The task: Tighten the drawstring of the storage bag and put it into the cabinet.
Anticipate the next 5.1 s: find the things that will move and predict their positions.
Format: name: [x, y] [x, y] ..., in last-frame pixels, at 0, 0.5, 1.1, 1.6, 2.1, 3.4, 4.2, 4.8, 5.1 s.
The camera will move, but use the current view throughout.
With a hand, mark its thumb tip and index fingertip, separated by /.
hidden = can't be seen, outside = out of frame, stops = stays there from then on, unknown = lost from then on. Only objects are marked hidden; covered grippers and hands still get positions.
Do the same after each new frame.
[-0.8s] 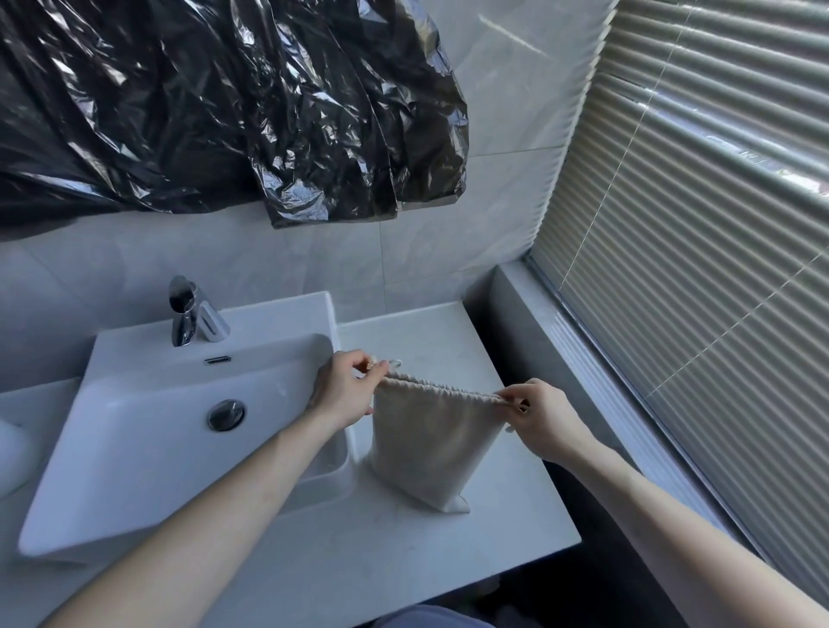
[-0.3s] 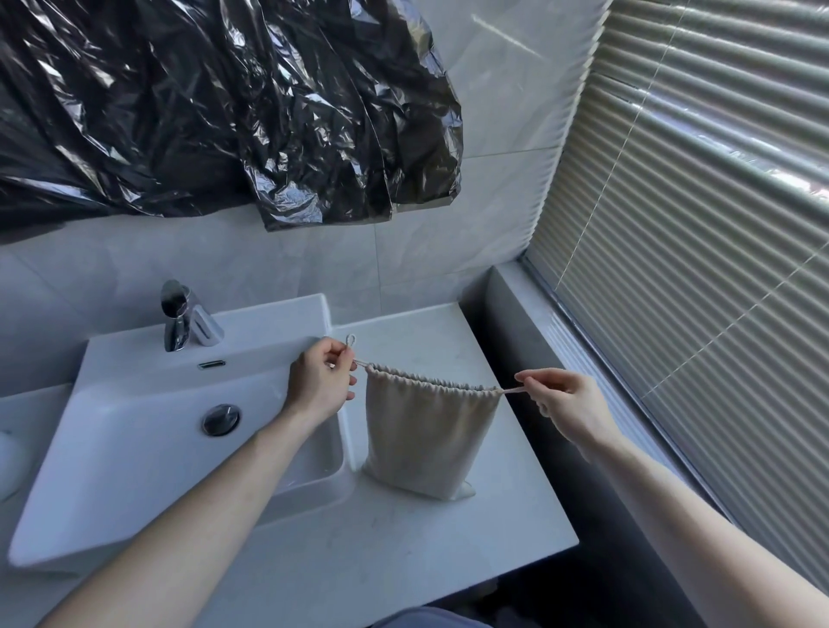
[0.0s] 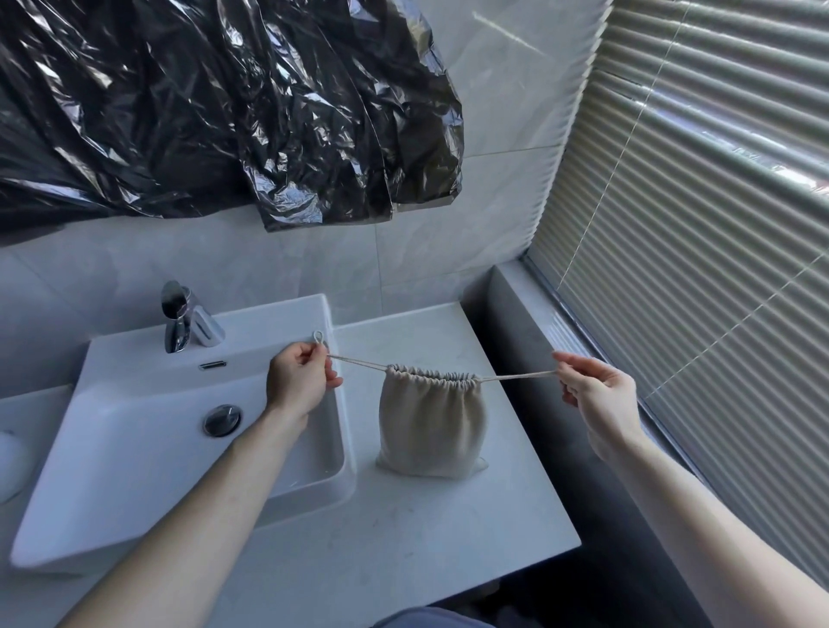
beige drawstring cloth bag: [433, 423] [417, 393] [426, 422] [426, 421] [420, 407] [450, 540] outside outside outside
left hand: [319, 348]/[327, 358] [276, 331]/[286, 338] [319, 321]/[327, 333] [353, 464]/[347, 472] [392, 454]/[384, 461] [459, 525]/[431, 526] outside outside outside
right hand: [557, 367]/[549, 356] [589, 353]/[585, 338] [577, 318]/[568, 308] [536, 317]/[510, 316] [432, 372]/[431, 421] [491, 463]/[459, 453] outside outside outside

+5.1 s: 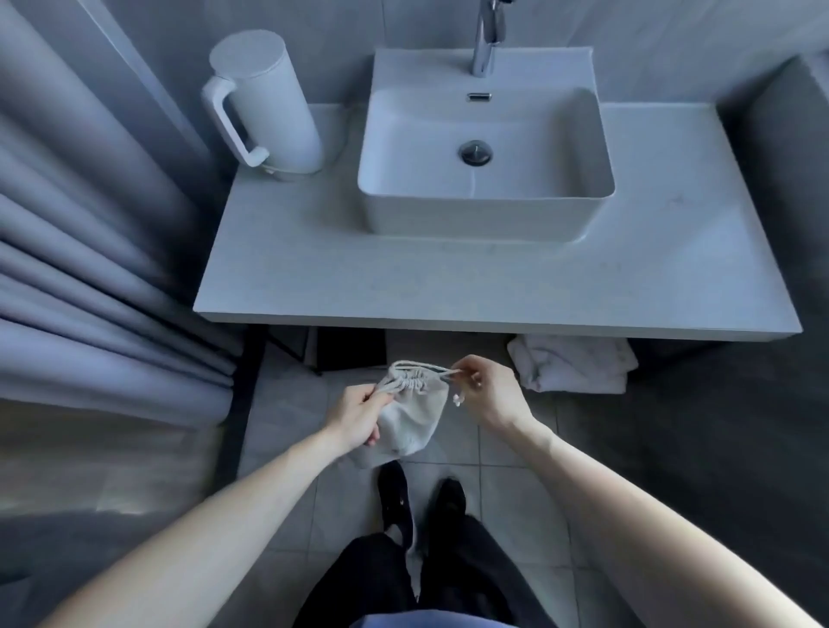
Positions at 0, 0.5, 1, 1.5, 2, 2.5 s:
beige drawstring cloth bag: [405, 414] [339, 408] [320, 422] [350, 378] [356, 347] [351, 344]
left hand: [389, 394]/[382, 412] [325, 381]/[337, 377] [304, 373]/[320, 381] [341, 346]/[351, 358] [338, 348]/[337, 352] [325, 352]/[316, 352]
right hand: [455, 378]/[451, 383] [367, 395]/[383, 357] [328, 423]/[340, 413] [369, 373]/[366, 373] [373, 341]/[375, 340] [368, 338]/[382, 335]

